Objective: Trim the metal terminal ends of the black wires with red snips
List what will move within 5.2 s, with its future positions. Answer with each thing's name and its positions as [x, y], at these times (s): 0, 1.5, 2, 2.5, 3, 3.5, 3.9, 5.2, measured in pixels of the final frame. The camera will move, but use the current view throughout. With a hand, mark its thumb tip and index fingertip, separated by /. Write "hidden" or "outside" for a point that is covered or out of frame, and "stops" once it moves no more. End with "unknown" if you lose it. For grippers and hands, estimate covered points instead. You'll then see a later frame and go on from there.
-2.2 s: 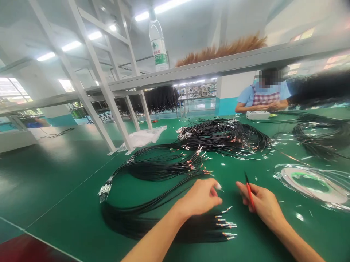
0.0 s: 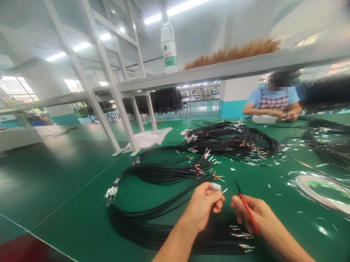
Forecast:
red-handled snips: [247, 207] [243, 216] [244, 215] [248, 211] [240, 227] [249, 216] [249, 204] [251, 209]
black wire with metal terminals: [220, 194] [219, 194] [220, 194] [232, 207] [225, 220] [231, 217] [227, 203] [233, 209]
left hand: [228, 193]/[220, 189] [225, 195]/[221, 191] [226, 194]/[221, 191] [232, 210]/[227, 197] [229, 220]/[229, 203] [232, 216]/[236, 203] [228, 203]/[227, 193] [236, 210]/[233, 196]
right hand: [230, 196]/[233, 211] [226, 211]/[243, 226] [228, 211]/[245, 226] [237, 207]/[236, 210] [241, 223]/[243, 232] [232, 220]/[244, 229] [231, 201]/[232, 213] [235, 203]/[244, 218]

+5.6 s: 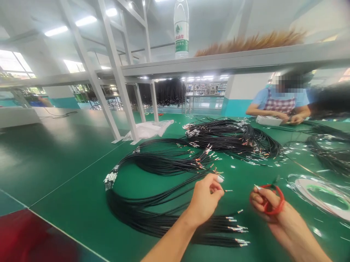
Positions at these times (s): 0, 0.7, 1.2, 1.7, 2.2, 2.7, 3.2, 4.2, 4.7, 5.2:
red-handled snips: [273, 196] [250, 197] [245, 197] [240, 201] [241, 203] [245, 201] [244, 201] [273, 193] [269, 197] [267, 197]
black wire with metal terminals: [222, 191] [226, 195] [224, 192] [227, 191] [218, 191] [221, 193] [222, 194] [219, 188] [217, 179] hidden
left hand: [222, 193]/[225, 184] [224, 198]/[227, 188] [223, 197]/[224, 186] [229, 193]/[225, 180] [219, 189]/[216, 179] [220, 193]/[217, 183] [219, 193]/[218, 185] [217, 193]/[220, 197] [219, 194]/[223, 188] [212, 204]/[223, 202]
right hand: [251, 185]/[255, 196] [233, 190]/[230, 194] [227, 192]/[227, 197] [225, 195]/[226, 198] [229, 193]/[236, 208] [253, 209]/[256, 218] [264, 211]/[253, 221] [256, 183]/[255, 195] [254, 187]/[255, 198] [253, 184]/[254, 197]

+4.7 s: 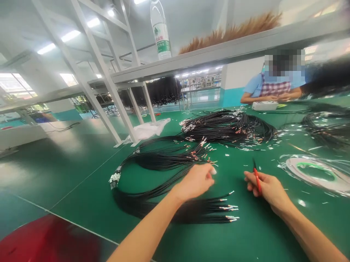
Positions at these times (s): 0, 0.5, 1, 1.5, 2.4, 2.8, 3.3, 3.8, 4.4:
red-handled snips: [257, 178] [254, 178] [249, 177] [247, 181] [247, 183] [249, 179] [246, 183] [245, 184] [235, 193]
black wire with metal terminals: hidden [216, 188] [225, 175] [225, 182] [225, 181] [224, 179] [225, 180] [223, 178] [216, 171]
left hand: [211, 181]/[215, 175] [205, 190]/[215, 187] [222, 178]/[225, 181] [223, 181]/[226, 189] [225, 181]/[226, 186] [225, 181]/[228, 187] [225, 181]/[226, 188] [223, 180]/[223, 186] [219, 172]/[220, 177]
right hand: [243, 171]/[246, 181] [241, 169]/[243, 180] [233, 170]/[230, 178] [228, 179]/[229, 184] [229, 178]/[228, 180] [229, 177]/[232, 185] [228, 180]/[229, 180] [230, 181]/[231, 182] [221, 188]/[233, 204]

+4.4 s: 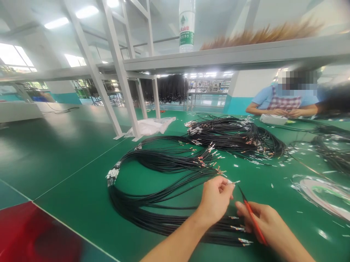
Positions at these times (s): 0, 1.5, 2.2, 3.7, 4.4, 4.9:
red-handled snips: [250, 212] [251, 212] [248, 191] [239, 198] [237, 199] [244, 199]
black wire with metal terminals: [231, 183] [234, 188] [229, 183] [224, 192] [229, 192] [226, 196]
left hand: [234, 185]/[235, 190] [237, 189]/[237, 198] [232, 186]/[232, 181] [225, 183]/[224, 175] [239, 198]/[227, 178] [227, 183]/[224, 175]
right hand: [234, 203]/[245, 224] [233, 206]/[245, 222] [228, 182]/[231, 196] [220, 193]/[222, 205] [218, 196]/[226, 204] [226, 190]/[224, 199]

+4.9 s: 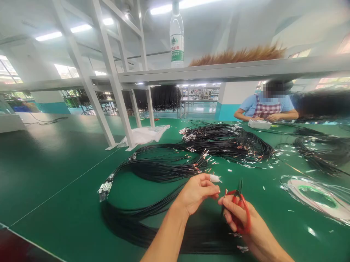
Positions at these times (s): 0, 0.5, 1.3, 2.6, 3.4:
red-handled snips: [240, 204] [236, 207] [237, 209] outside outside
black wire with metal terminals: [223, 203] [222, 196] [221, 201] outside outside
left hand: [223, 190]/[219, 181] [227, 196]/[224, 185] [227, 199]/[223, 184] outside outside
right hand: [222, 197]/[221, 206] [218, 199]/[223, 216] [218, 201]/[220, 211] outside outside

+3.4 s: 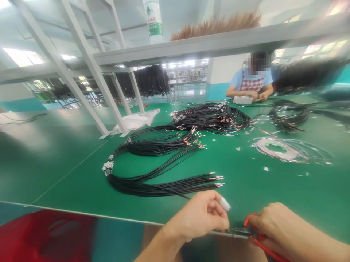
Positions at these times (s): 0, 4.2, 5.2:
red-handled snips: [254, 234] [257, 175] [216, 154]
left hand: [230, 232]/[229, 212] [203, 162]/[204, 158] [201, 158]/[203, 159]
right hand: [256, 228]/[260, 238] [241, 170]/[240, 174] [204, 153]/[204, 158]

